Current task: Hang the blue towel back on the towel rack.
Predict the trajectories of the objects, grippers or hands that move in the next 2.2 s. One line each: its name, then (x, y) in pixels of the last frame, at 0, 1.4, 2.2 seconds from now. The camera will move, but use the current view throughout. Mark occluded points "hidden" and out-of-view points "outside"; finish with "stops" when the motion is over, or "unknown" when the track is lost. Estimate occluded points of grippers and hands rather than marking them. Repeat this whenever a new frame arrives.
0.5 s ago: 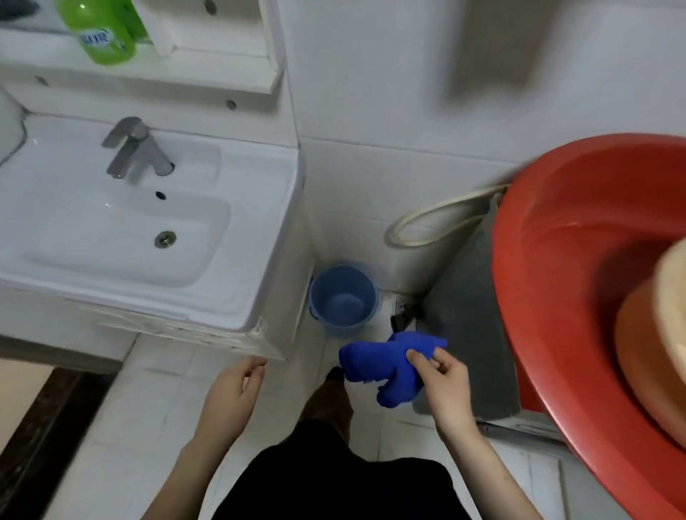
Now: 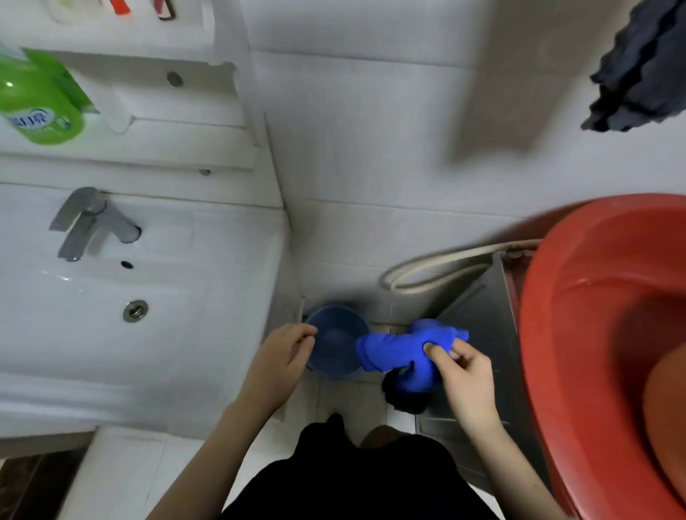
blue towel: (409, 354) outside outside

